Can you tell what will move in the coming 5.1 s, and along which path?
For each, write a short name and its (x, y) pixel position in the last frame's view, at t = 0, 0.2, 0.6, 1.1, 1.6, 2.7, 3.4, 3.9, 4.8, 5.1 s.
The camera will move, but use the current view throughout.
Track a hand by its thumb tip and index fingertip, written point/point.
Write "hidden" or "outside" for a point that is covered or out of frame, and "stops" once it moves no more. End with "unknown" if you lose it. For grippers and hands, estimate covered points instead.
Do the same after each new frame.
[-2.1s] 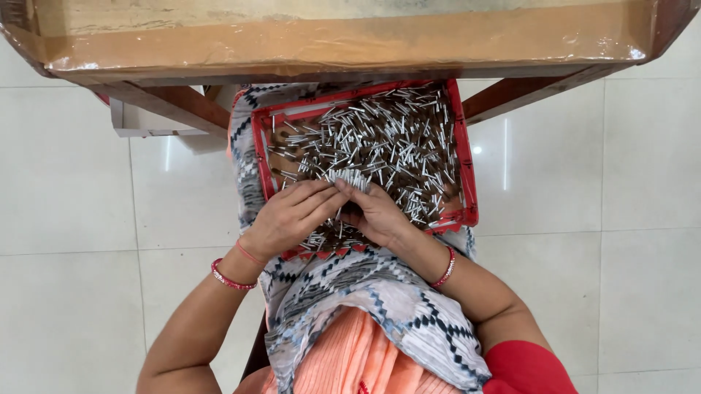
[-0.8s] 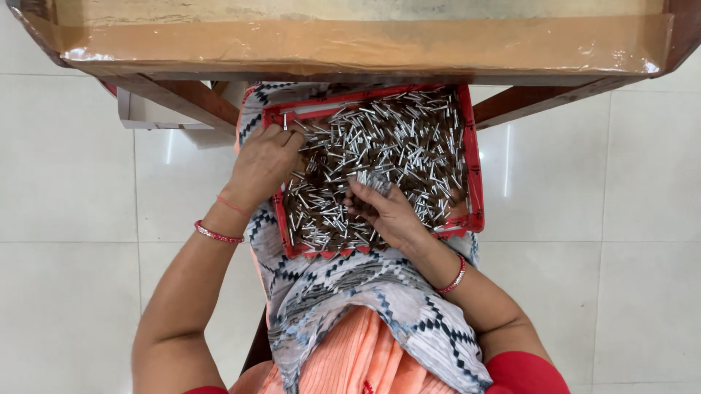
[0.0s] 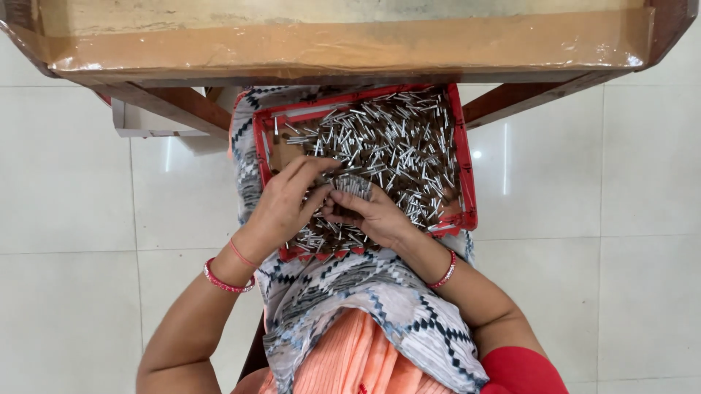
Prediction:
bundle of small metal-stemmed brushes: (352, 189) (360, 194) (373, 186) (366, 179) (356, 185) (385, 182) (358, 193) (357, 193) (352, 194) (370, 180)
left hand: (327, 186)/(336, 159) (299, 168)/(307, 149) (308, 150)/(311, 141) (323, 193)/(323, 176) (327, 194)/(329, 180) (291, 178)/(288, 160) (323, 206)/(316, 198) (333, 206)/(337, 191) (332, 211)/(327, 187) (354, 224)/(333, 203)
right hand: (341, 194)/(331, 191) (347, 196)/(342, 196) (361, 187)/(354, 185) (353, 174)/(345, 174) (346, 187)/(339, 180) (372, 185)/(366, 184) (349, 196)/(341, 192) (355, 190)/(343, 195) (342, 197)/(336, 191) (357, 183)/(349, 179)

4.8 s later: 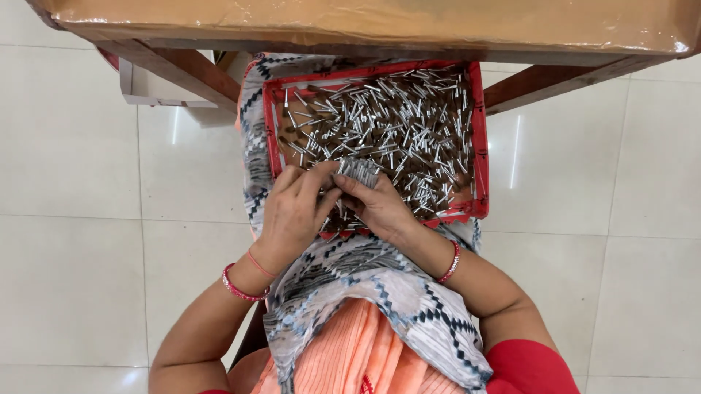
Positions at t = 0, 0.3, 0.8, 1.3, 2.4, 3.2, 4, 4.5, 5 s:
bundle of small metal-stemmed brushes: (356, 175) (375, 162) (358, 190) (385, 172) (378, 165) (366, 174) (382, 160) (364, 172) (364, 178)
left hand: (335, 190)/(331, 165) (356, 206)/(336, 183) (335, 193)/(333, 170) (329, 156)/(326, 142) (338, 177)/(339, 145) (341, 168)/(344, 145) (353, 192)/(357, 176) (336, 175)/(341, 164) (362, 215)/(374, 155)
right hand: (345, 178)/(340, 172) (362, 164)/(353, 160) (346, 203)/(340, 195) (371, 175)/(368, 165) (366, 164)/(357, 159) (354, 181)/(348, 171) (370, 161)/(363, 155) (352, 181)/(348, 167) (351, 190)/(345, 177)

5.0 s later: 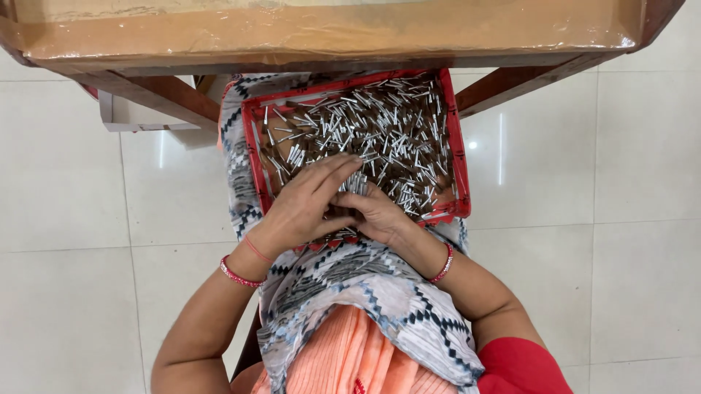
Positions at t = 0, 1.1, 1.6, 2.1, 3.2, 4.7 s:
bundle of small metal-stemmed brushes: (352, 185) (353, 183) (379, 185) (377, 185) (362, 178) (363, 179)
left hand: (351, 221)/(358, 162) (317, 175)/(314, 160) (307, 161)/(302, 149) (317, 150)/(311, 136) (337, 190)/(332, 168) (348, 211)/(345, 186)
right hand: (340, 197)/(334, 185) (349, 178)/(340, 179) (363, 196)/(360, 187) (366, 188)/(360, 182) (349, 185)/(347, 171) (352, 184)/(347, 177)

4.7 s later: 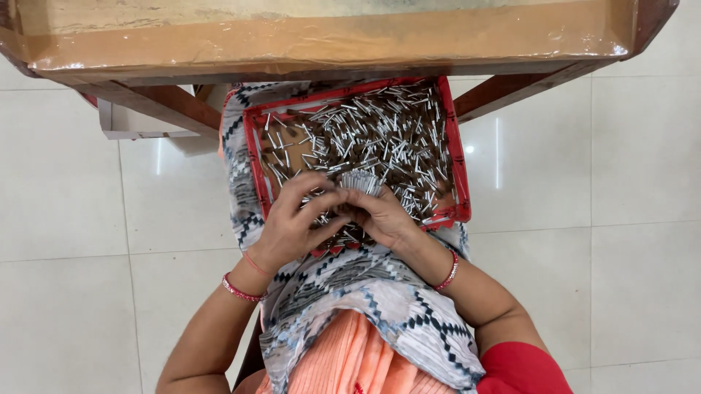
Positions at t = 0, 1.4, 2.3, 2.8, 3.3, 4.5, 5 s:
bundle of small metal-stemmed brushes: (359, 185) (373, 195) (394, 190) (407, 190) (393, 180) (386, 192) (423, 194)
left hand: (344, 218)/(340, 194) (320, 188)/(320, 175) (333, 177)/(332, 165) (359, 174)/(359, 163) (368, 197)/(366, 180) (364, 217)/(382, 172) (309, 176)/(304, 161)
right hand: (348, 190)/(343, 184) (360, 205)/(356, 194) (380, 197)/(376, 191) (392, 196)/(389, 187) (378, 184)/(377, 175) (369, 201)/(366, 187) (395, 192)/(399, 178)

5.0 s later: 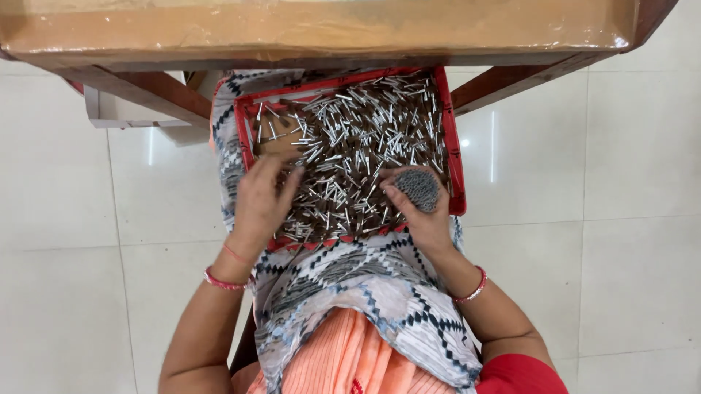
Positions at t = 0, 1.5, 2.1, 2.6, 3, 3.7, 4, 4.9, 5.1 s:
bundle of small metal-stemmed brushes: (415, 190) (369, 175) (359, 184) (352, 192) (357, 188) (367, 191) (364, 177) (377, 174) (402, 169)
left hand: (300, 171)/(295, 155) (334, 197)/(327, 182) (340, 210)/(341, 199) (322, 181)/(325, 159) (348, 226)/(341, 193) (280, 164)/(289, 152) (304, 173)/(300, 154) (329, 204)/(323, 196) (345, 216)/(325, 203)
right hand: (388, 188)/(391, 174) (354, 180)/(354, 170) (351, 191)/(346, 183) (337, 208)/(335, 190) (345, 200)/(340, 188) (350, 201)/(347, 191) (350, 184)/(347, 171) (363, 178)/(361, 171) (385, 172)/(382, 164)

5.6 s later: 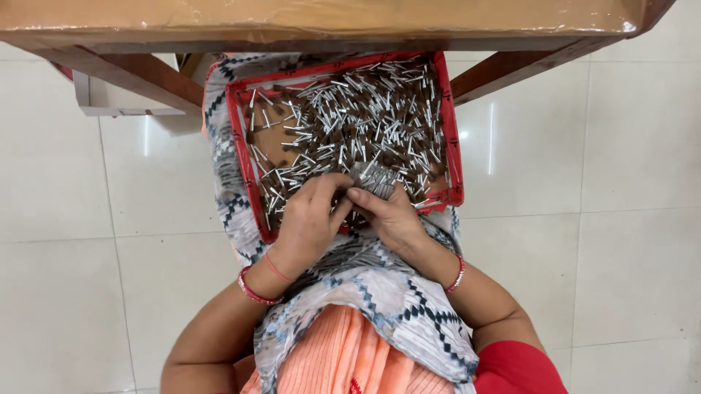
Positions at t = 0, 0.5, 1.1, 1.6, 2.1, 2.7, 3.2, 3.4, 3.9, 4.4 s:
bundle of small metal-stemmed brushes: (372, 183) (370, 183) (389, 161) (369, 168) (370, 176) (370, 167) (361, 171) (370, 167) (358, 176) (362, 193)
left hand: (349, 196)/(343, 181) (355, 178)/(360, 164) (350, 195)/(348, 182) (352, 206)/(358, 153) (303, 192)/(298, 179) (297, 204)/(298, 189) (332, 196)/(326, 177) (315, 188)/(314, 176) (354, 223)/(346, 155) (362, 229)/(382, 193)
right hand: (358, 191)/(358, 176) (353, 195)/(349, 181) (371, 166)/(368, 158) (357, 182)/(354, 165) (356, 183)/(353, 173) (355, 178)/(353, 168) (348, 179)/(346, 167) (356, 172)/(353, 164) (348, 189)/(346, 170) (359, 218)/(348, 189)

